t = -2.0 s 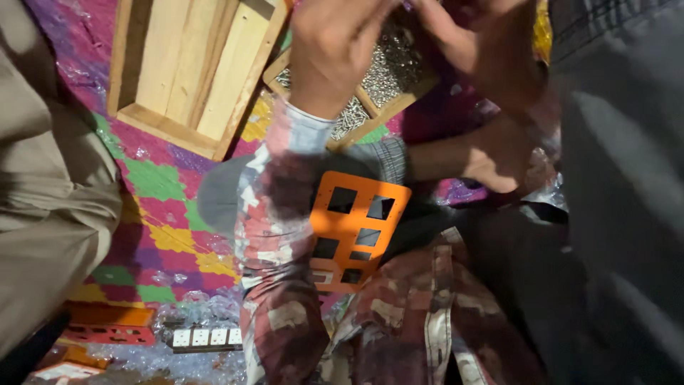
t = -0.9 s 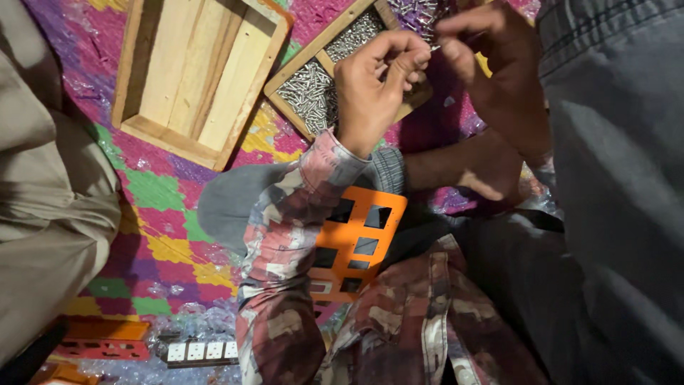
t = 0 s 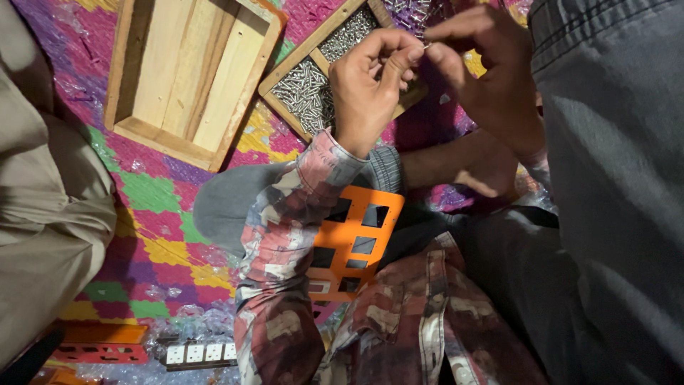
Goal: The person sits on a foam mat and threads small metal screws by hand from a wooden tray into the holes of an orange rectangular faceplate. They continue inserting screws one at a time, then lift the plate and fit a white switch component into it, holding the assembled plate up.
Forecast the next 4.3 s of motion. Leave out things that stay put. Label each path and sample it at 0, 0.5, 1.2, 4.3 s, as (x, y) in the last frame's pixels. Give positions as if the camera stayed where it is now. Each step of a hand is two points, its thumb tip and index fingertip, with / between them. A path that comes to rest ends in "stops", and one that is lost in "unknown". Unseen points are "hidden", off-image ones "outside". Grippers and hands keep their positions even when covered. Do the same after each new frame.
small metal screw: (426, 46) (428, 45) (409, 69) hidden
left hand: (413, 47)/(416, 46) (417, 49)/(419, 45) (404, 44)/(400, 81) outside/(311, 3)
right hand: (434, 49)/(437, 30) (438, 48)/(437, 39) (415, 76)/(421, 57) unknown

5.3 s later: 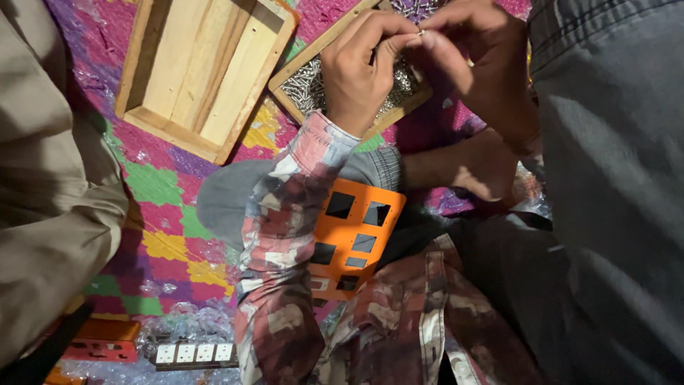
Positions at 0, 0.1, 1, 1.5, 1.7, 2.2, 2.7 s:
right hand: (429, 32)/(433, 23) (438, 30)/(445, 11) (446, 29)/(453, 13) (441, 36)/(439, 25) (443, 25)/(451, 17) (447, 31)/(448, 18) (430, 37)/(434, 34)

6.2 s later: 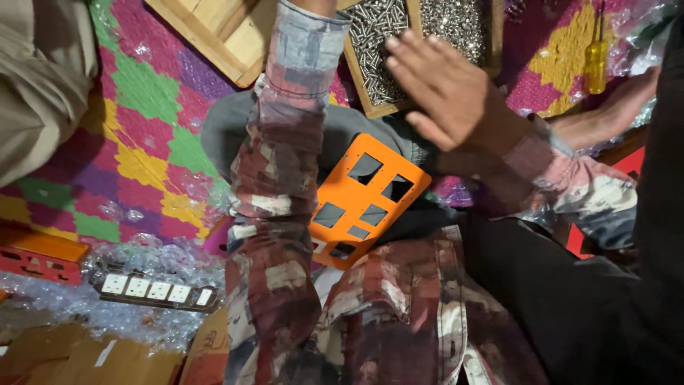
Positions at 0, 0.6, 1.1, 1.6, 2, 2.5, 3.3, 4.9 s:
small metal screw: hidden hidden hidden hidden outside outside (529, 2) hidden
right hand: (410, 112)/(396, 55) (494, 45)/(500, 13) unknown

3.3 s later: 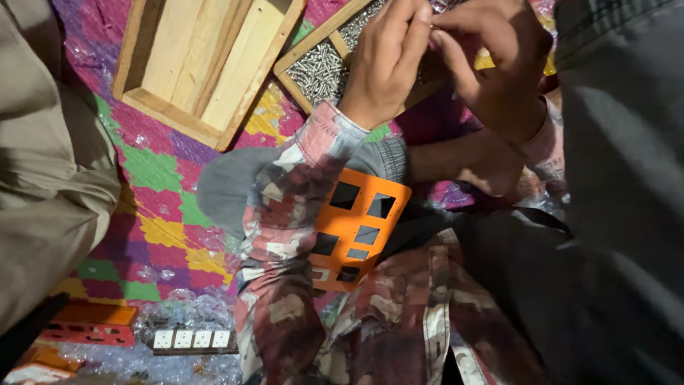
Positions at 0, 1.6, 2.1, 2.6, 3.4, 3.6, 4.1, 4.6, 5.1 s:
small metal screw: hidden hidden hidden hidden hidden (441, 8) (436, 12) (427, 27) (429, 25)
right hand: (445, 31)/(448, 23) (437, 19)/(435, 4) unknown

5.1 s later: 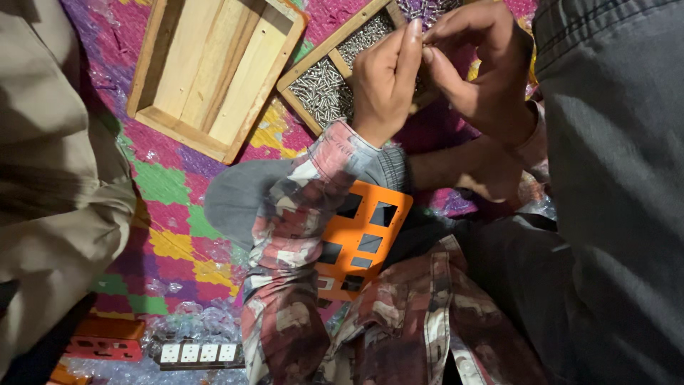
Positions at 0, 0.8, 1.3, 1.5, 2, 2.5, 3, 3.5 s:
left hand: (416, 25)/(420, 45) (418, 30)/(420, 45) (418, 26)/(420, 51) (419, 27)/(420, 49) (418, 26)/(419, 49) (415, 24)/(419, 40) (416, 23)/(418, 59) (418, 28)/(419, 62)
right hand: (425, 52)/(450, 30) (430, 53)/(455, 30) (445, 34)/(443, 24) (439, 36)/(440, 37) (450, 35)/(452, 23) (448, 39)/(455, 22) (433, 45)/(437, 39) (433, 48)/(439, 43)

